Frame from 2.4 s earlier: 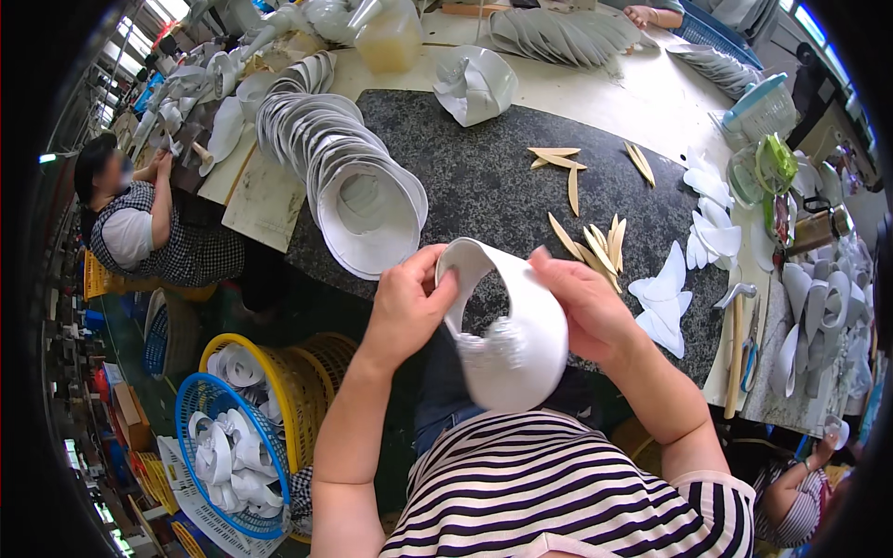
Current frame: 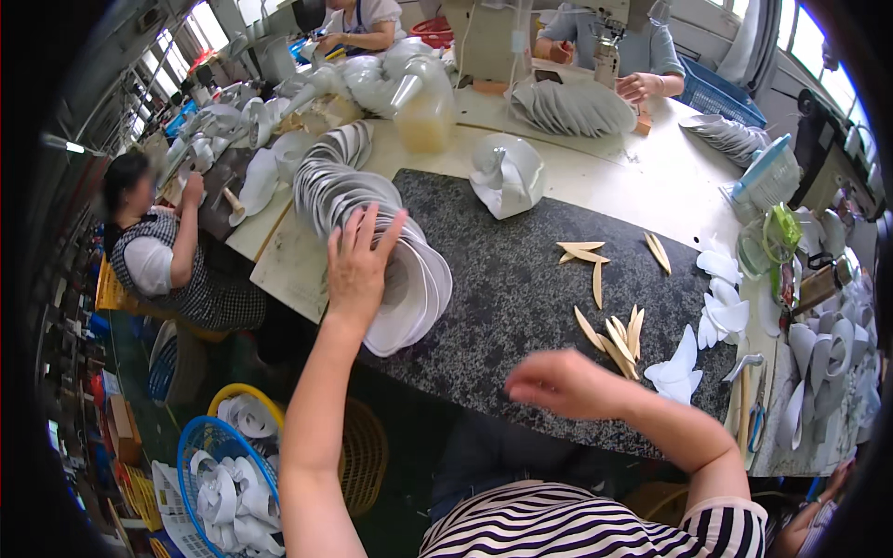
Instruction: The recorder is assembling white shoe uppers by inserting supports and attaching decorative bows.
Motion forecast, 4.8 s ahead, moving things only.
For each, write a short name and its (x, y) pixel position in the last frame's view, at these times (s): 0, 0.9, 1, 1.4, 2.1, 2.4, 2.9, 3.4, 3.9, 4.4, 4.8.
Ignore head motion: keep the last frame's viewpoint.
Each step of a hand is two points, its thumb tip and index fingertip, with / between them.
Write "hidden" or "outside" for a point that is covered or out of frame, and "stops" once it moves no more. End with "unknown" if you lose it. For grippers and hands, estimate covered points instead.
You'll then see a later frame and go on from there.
white shoe upper with bow: (507, 174) (504, 325) (526, 317) (552, 341) (552, 341) (545, 375) (536, 367) (536, 368) (541, 368) (541, 368) (548, 338)
white fabric reinforcement piece: (675, 371) (675, 371) (675, 371) (673, 393) (682, 386) (568, 413) (538, 409) (538, 410) (554, 403) (561, 392) (580, 364)
left hand: (383, 254)/(404, 222) (488, 329)/(487, 311) (513, 340)/(521, 323) (651, 412)/(652, 365) (488, 362)/(518, 345) (504, 437)/(515, 414) (511, 406)/(503, 408) (510, 406)/(500, 407) (516, 419)/(535, 401) (513, 313)/(538, 290) (523, 314)/(525, 293)
right hand: (517, 390)/(513, 383) (647, 362)/(647, 341) (676, 361)/(674, 339) (673, 382)/(683, 364) (684, 403)/(676, 364) (601, 411)/(592, 392) (563, 401)/(562, 377) (558, 402)/(562, 381) (574, 419)/(566, 404) (608, 340)/(617, 316) (652, 248)/(660, 247)

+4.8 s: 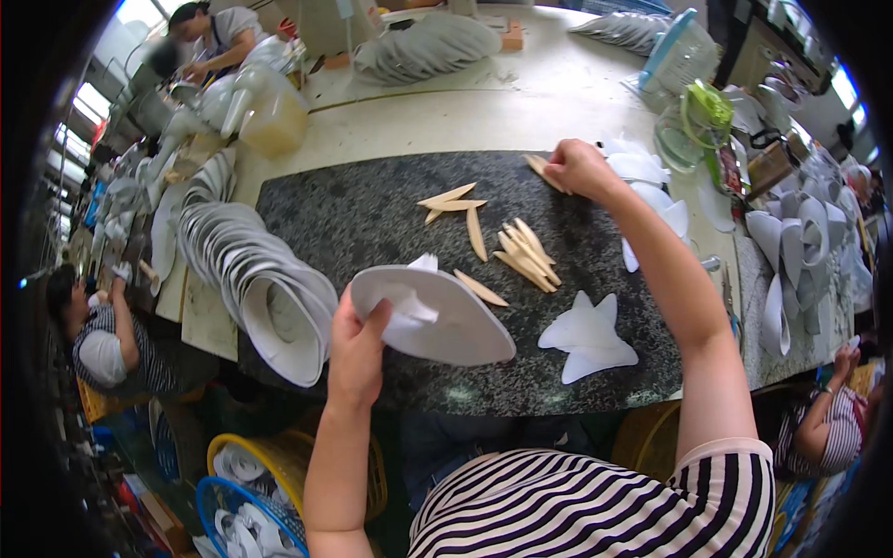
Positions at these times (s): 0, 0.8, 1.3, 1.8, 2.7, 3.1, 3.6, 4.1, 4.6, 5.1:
white shoe upper with bow: (430, 315) (445, 335) (414, 380) (410, 373) (395, 409) (374, 382) (504, 327) (513, 334) (513, 309) (473, 349)
white fabric reinforcement piece: (472, 335) (423, 394) (388, 434) (384, 426) (375, 471) (361, 434) hidden hidden hidden hidden
tan pointed support strip: (544, 172) (483, 282) (440, 315) (437, 310) (470, 340) (477, 307) (444, 349) (442, 356) (438, 341) (429, 347)
left hand: (389, 301)/(388, 275) (367, 355)/(380, 291) (390, 335)/(410, 299) (398, 338)/(392, 303) (416, 366)/(418, 344) (397, 341)/(396, 323) (428, 348)/(437, 336) (429, 350)/(439, 339) (431, 347)/(443, 340) (418, 359)/(426, 340)
right hand: (543, 169)/(554, 165) (459, 291)/(467, 281) (439, 327)/(450, 316) (430, 326)/(443, 322) (454, 353)/(462, 345) (471, 302)/(447, 307) (473, 359)/(458, 320) (476, 362)/(459, 320) (472, 351)/(453, 309) (459, 346)/(457, 338)

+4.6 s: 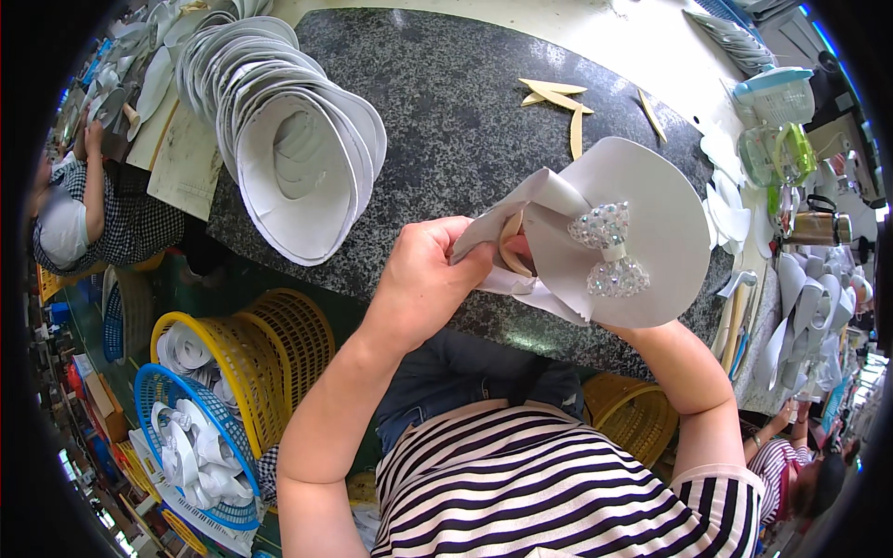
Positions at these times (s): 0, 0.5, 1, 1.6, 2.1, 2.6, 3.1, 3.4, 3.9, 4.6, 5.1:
white shoe upper with bow: (593, 237) (551, 267) (459, 254) (589, 245) (590, 245) (597, 236) (563, 277) (559, 283) (562, 277) (571, 234) (568, 175)
tan pointed support strip: (508, 244) (510, 250) (512, 257) (510, 234) (505, 233) (512, 232) hidden hidden hidden (494, 261) hidden
left hand: (492, 249)/(505, 245) (481, 260)/(494, 239) (474, 232)/(488, 210) (497, 250)/(496, 236) (493, 253)/(494, 241) (507, 251)/(508, 246) (481, 249)/(485, 230) (479, 253)/(481, 234) (477, 258)/(482, 230) (482, 242)/(477, 238) (488, 201)/(468, 201)
right hand: (537, 269)/(526, 212) (547, 260)/(555, 249) (546, 268)/(551, 246) (524, 283)/(522, 233) (527, 269)/(511, 228) (527, 271)/(522, 221) (535, 288)/(509, 248) (523, 298)/(501, 255) (534, 285)/(510, 247) (563, 305)/(545, 272) (586, 249)/(569, 230)

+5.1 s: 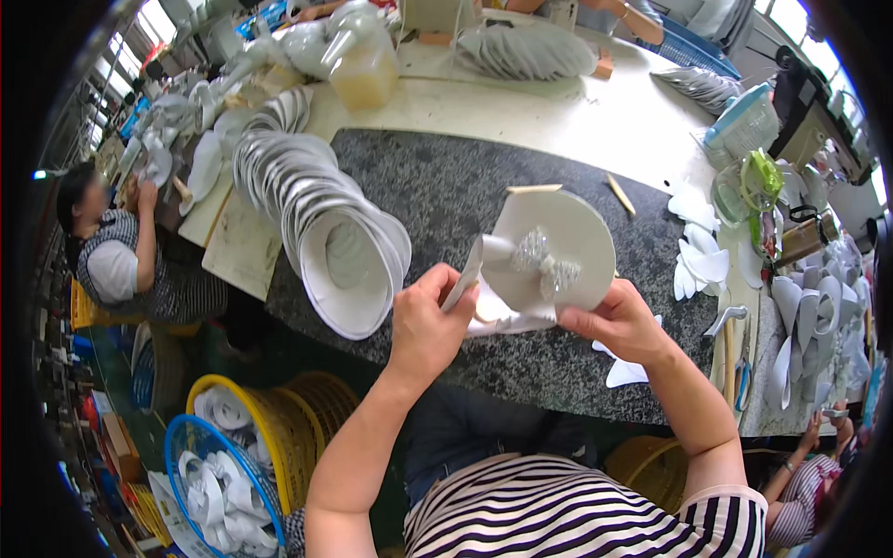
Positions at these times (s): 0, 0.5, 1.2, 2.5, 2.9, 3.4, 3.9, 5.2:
white shoe upper with bow: (541, 262) (511, 227) (509, 240) (488, 217) (495, 238) (510, 252) (488, 259) (479, 239)
left hand: (485, 289)/(471, 290) (436, 295)/(483, 246) (487, 309)/(501, 258) (477, 296)/(471, 231) (477, 308)/(484, 252) (495, 314)/(503, 260) (505, 327)/(497, 273) (489, 299)/(478, 243)
right hand: (559, 316)/(547, 304) (544, 247)/(516, 232) (522, 263)/(495, 255) (522, 219)/(512, 221) (512, 233)/(529, 240) (530, 239)/(547, 255) (501, 272)/(501, 253) (522, 300)/(528, 282)

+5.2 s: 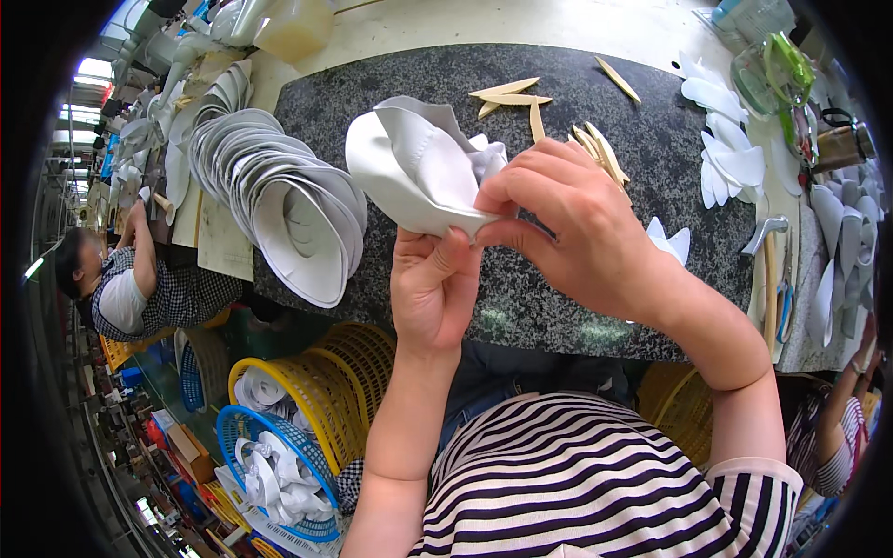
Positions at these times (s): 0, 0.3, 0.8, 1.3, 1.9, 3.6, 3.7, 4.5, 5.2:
white shoe upper with bow: (423, 167) (433, 163) (436, 158) (445, 153) (442, 166) (441, 205) (431, 213) (436, 99) (450, 193)
left hand: (451, 240)/(429, 171) (458, 249)/(439, 176) (452, 237)/(439, 178) (472, 235)/(455, 167) (483, 263)/(473, 196) (490, 287)/(476, 221) (486, 287)/(470, 230) (440, 232)/(439, 186) (440, 240)/(445, 197)
right hand: (496, 233)/(497, 209) (495, 245)/(485, 223) (485, 241)/(475, 214) (503, 235)/(494, 214) (511, 258)/(503, 236) (523, 285)/(507, 261) (516, 289)/(510, 268) (516, 194)/(517, 167) (531, 265)/(520, 250)

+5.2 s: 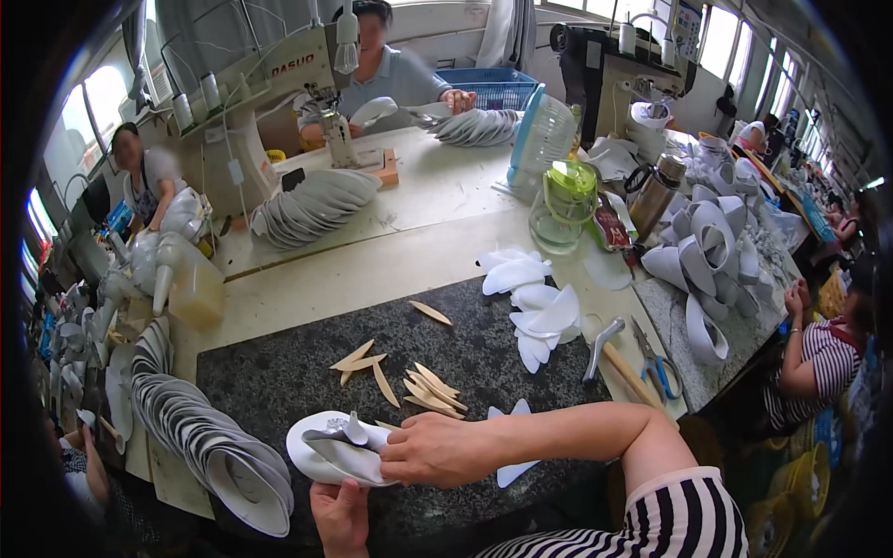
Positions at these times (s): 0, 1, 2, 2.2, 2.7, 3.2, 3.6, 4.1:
white shoe upper with bow: (339, 448) (333, 451) (349, 470) (335, 465) (331, 462) (326, 466) (345, 462) (340, 460)
left hand: (344, 481)/(339, 449) (357, 488)/(341, 456) (375, 498)/(357, 467) (358, 487)/(342, 460) (368, 496)/(352, 475) (364, 487)/(337, 463) (353, 487)/(345, 463) (345, 485)/(348, 462)
right hand: (412, 480)/(399, 473) (412, 478)/(400, 468) (381, 466)/(376, 451) (375, 464)/(371, 448) (388, 485)/(378, 480) (387, 485)/(375, 474) (403, 479)/(389, 473) (390, 488)/(378, 475)

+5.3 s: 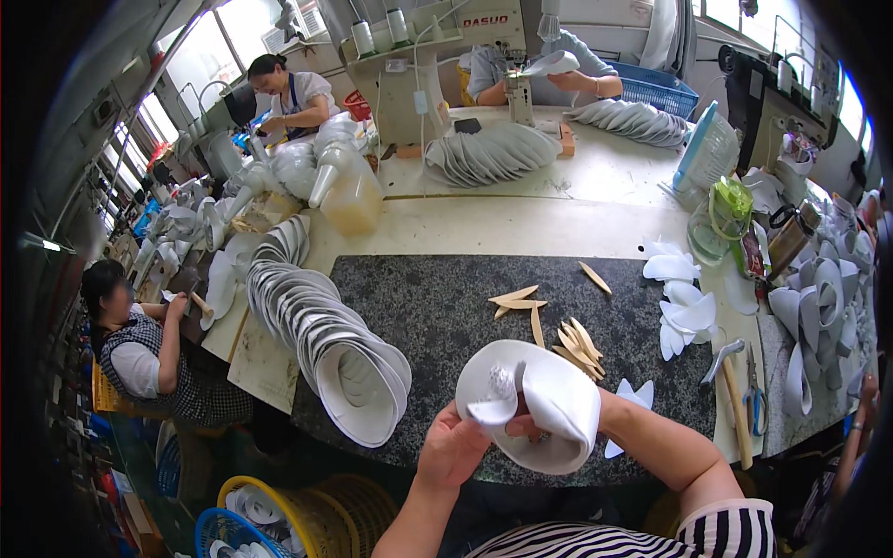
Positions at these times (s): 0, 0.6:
white shoe upper with bow: (530, 405) (475, 361)
left hand: (472, 421)/(485, 388) (448, 401)/(444, 374)
right hand: (512, 425)/(504, 411) (527, 405)/(529, 383)

